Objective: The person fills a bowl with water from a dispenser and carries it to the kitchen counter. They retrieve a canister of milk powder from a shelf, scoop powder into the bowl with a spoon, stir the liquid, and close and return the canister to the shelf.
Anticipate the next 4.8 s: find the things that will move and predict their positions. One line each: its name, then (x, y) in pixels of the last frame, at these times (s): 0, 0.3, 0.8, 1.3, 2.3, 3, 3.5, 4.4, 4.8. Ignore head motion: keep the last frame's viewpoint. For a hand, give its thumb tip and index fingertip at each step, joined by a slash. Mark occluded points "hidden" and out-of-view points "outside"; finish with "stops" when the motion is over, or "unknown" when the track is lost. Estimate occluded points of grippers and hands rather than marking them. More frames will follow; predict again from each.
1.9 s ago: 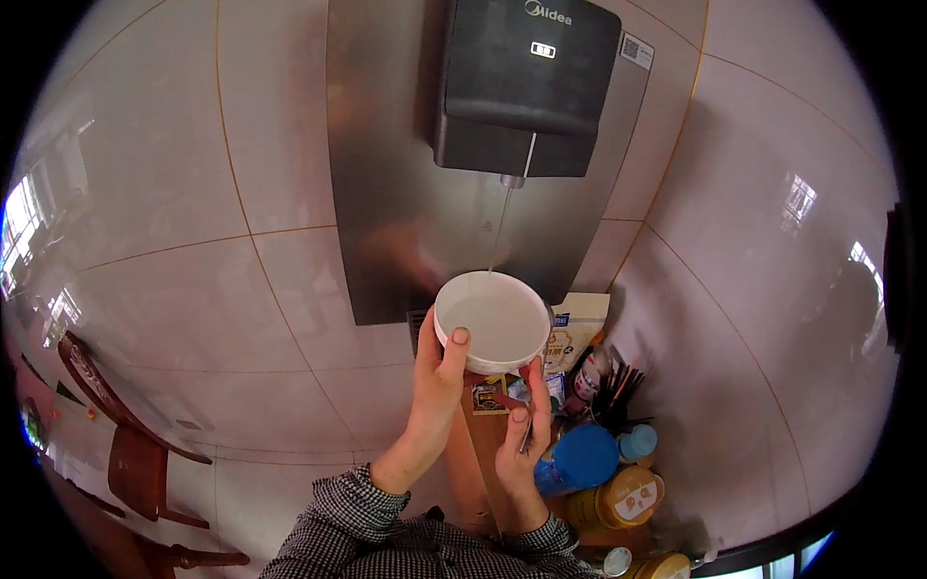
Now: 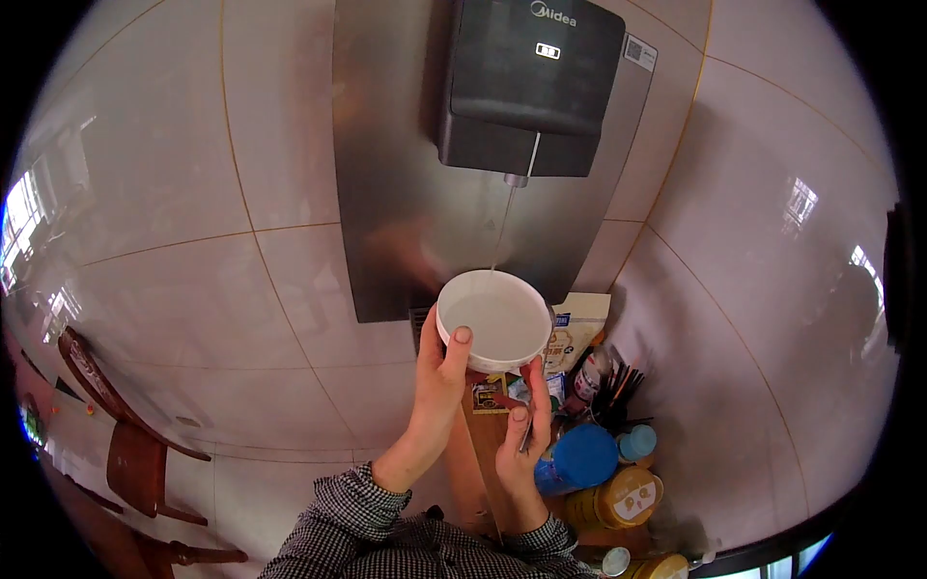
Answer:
long metal spoon: hidden (527, 423) (527, 422) (532, 428) (560, 384) (572, 350) (572, 352) (542, 344) (510, 350)
left hand: (465, 328)/(452, 304) (456, 325)/(451, 304) (458, 324)/(454, 304) (460, 322)/(455, 304) (454, 306)/(464, 299) (461, 290)/(469, 287) (459, 299)/(469, 301) (451, 315)/(463, 315) (447, 316)/(462, 314)

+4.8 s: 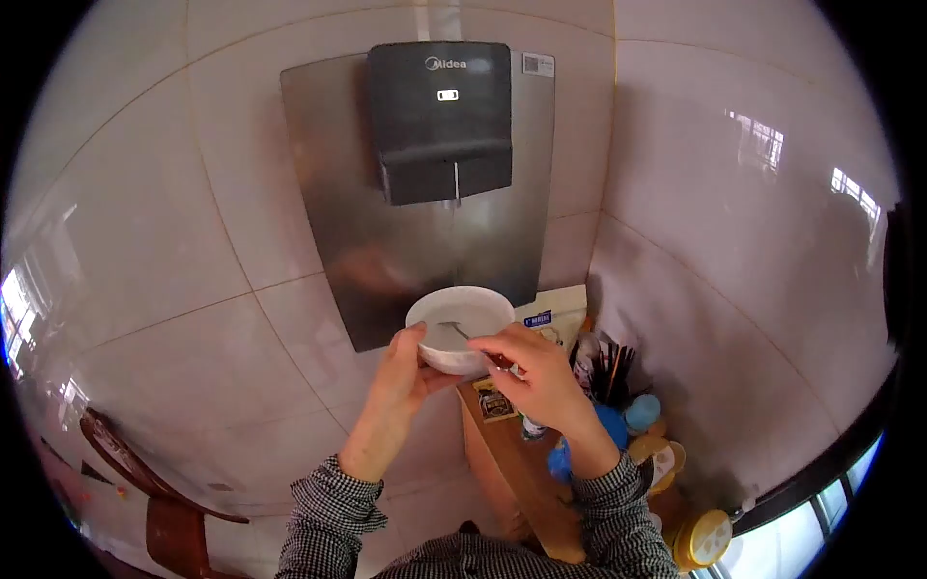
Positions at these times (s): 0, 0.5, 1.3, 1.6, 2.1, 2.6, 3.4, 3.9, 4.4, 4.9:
white ceramic bowl: (459, 329) (460, 325) (460, 327) (461, 326) (461, 327) (462, 325) (471, 282) (599, 397) (732, 561) hidden
long metal spoon: (469, 339) (476, 342) (475, 343) (475, 342) (477, 343) (481, 342) (485, 307) (613, 428) outside hidden
left hand: (420, 326)/(436, 324) (420, 320)/(437, 323) (419, 321)/(436, 324) (421, 321)/(434, 325) (420, 320)/(437, 325) (422, 319)/(435, 322) (426, 271)/(449, 272) (560, 377)/(572, 378) (736, 539)/(731, 528) unknown
right hand: (492, 365)/(479, 342) (537, 258)/(543, 223) (470, 151)/(472, 139) (470, 147)/(467, 127) (463, 153)/(457, 127) (542, 237)/(540, 215) (491, 340)/(509, 283) (616, 482)/(634, 464) unknown

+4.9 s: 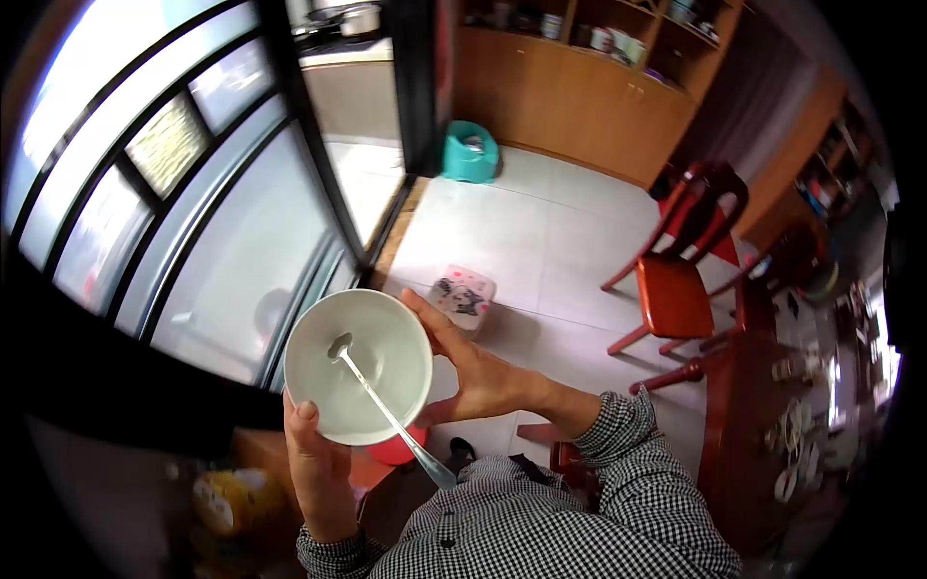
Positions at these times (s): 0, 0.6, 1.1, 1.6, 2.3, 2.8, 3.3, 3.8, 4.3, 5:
white ceramic bowl: (358, 366) (549, 249) (593, 188) (596, 146) (573, 99) (511, 65) (427, 56) (323, 65) (231, 102) (139, 185)
long metal spoon: (388, 414) (552, 289) (594, 212) (602, 164) (581, 111) (523, 73) (439, 58) (335, 63) (241, 98) (146, 179)
left hand: (302, 399)/(317, 363) (520, 231)/(522, 231) (576, 161)/(571, 167) (586, 126)/(577, 135) (560, 86)/(556, 92) (500, 57)/(493, 64) (422, 52)/(412, 64) (318, 63)/(312, 79) (228, 101)/(224, 115) (135, 184)/(136, 197)
right hand: (419, 427)/(405, 293) (587, 422)/(582, 413) (628, 375)/(620, 384) (674, 340)/(670, 346) (647, 263)/(647, 268) (561, 108)/(559, 110) (445, 44)/(437, 47) (333, 48)/(327, 56) (236, 86)/(229, 95) (142, 165)/(138, 171)

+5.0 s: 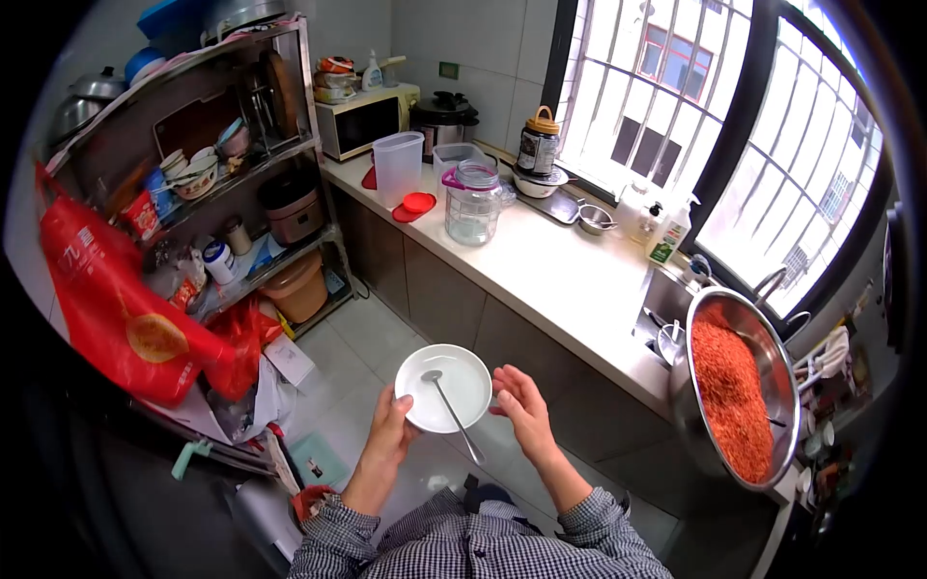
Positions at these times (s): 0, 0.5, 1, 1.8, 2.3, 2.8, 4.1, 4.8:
white ceramic bowl: (443, 388) (412, 262) (428, 232) (451, 222) (452, 214) stops
long metal spoon: (453, 415) (418, 277) (429, 244) (443, 230) (446, 217) stops
glass jar with pink handle: (472, 203) (472, 203) (491, 199) (546, 189) (546, 189) (550, 196) (585, 211) (593, 214)
tall translucent plastic container: (398, 169) (398, 169) (398, 169) (398, 169) (398, 169) (393, 134) (537, 142) (563, 169)
left hand: (407, 396)/(409, 382) (389, 261)/(390, 261) (407, 226)/(411, 230) (436, 216)/(436, 217) (400, 159)/(398, 145) (379, 131)/(379, 127) (534, 179)/(539, 164) (580, 364)/(599, 362)
right hand: (502, 393)/(504, 367) (473, 201)/(484, 173) (486, 186)/(489, 177) (468, 212)/(469, 222) (493, 195)/(507, 182) (546, 186)/(551, 176) (564, 194)/(570, 180) (584, 374)/(612, 348)

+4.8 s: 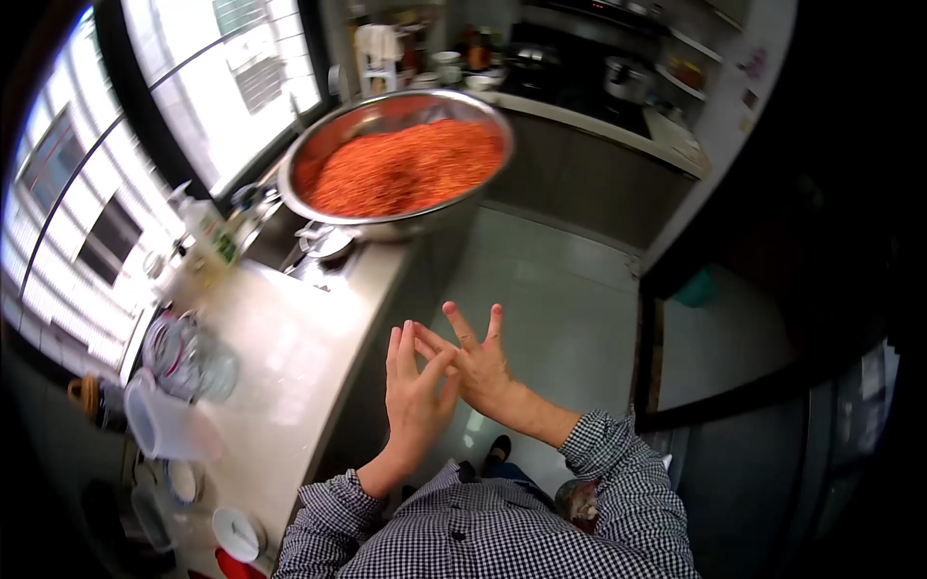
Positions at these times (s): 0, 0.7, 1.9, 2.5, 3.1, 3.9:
left hand: (450, 375)/(448, 352) (684, 272)/(692, 258) (783, 268)/(785, 268) (796, 226)/(795, 223) (794, 201)/(793, 198) (783, 165)/(776, 162)
right hand: (440, 361)/(413, 333) (675, 280)/(670, 251) (770, 274)/(775, 266) (786, 231)/(787, 221) (784, 206)/(782, 197) (783, 149)/(784, 148)

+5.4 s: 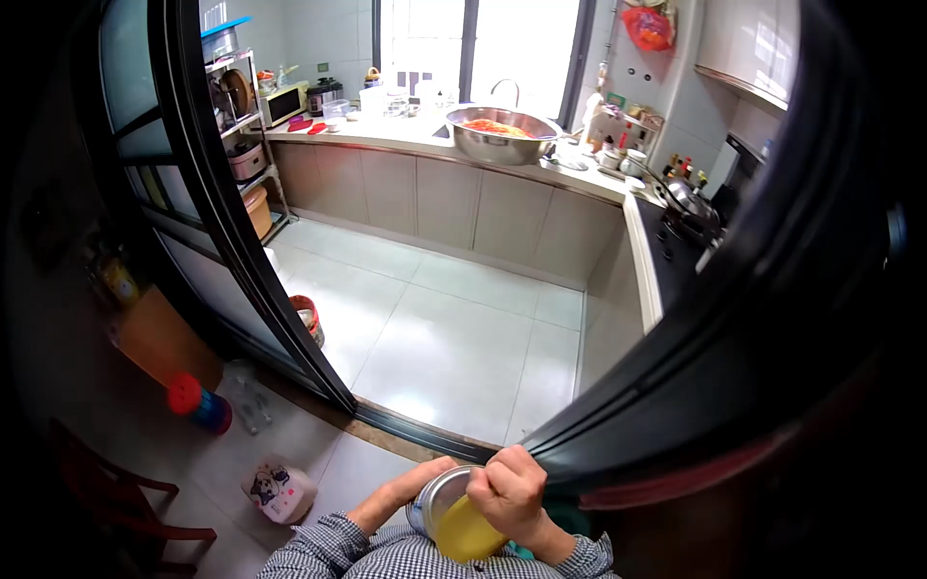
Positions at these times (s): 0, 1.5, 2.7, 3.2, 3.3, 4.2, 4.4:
milk powder canister: (449, 507) (375, 187) (365, 121) (361, 114) stops
yellow plastic canister lid: (472, 530) (399, 163) (366, 117) (364, 116) (364, 117) (372, 122) (385, 131)
left hand: (452, 464)/(464, 476) (355, 182)/(363, 189) (355, 115)/(357, 117) (352, 104)/(353, 106) (352, 102)/(354, 103) (357, 100)/(357, 102) (361, 101)/(360, 104)
right hand: (473, 471)/(486, 479) (382, 149)/(382, 157) (371, 106)/(373, 108) (368, 105)/(371, 107) (368, 105)/(371, 108) (378, 108)/(378, 113) (394, 117)/(391, 125)

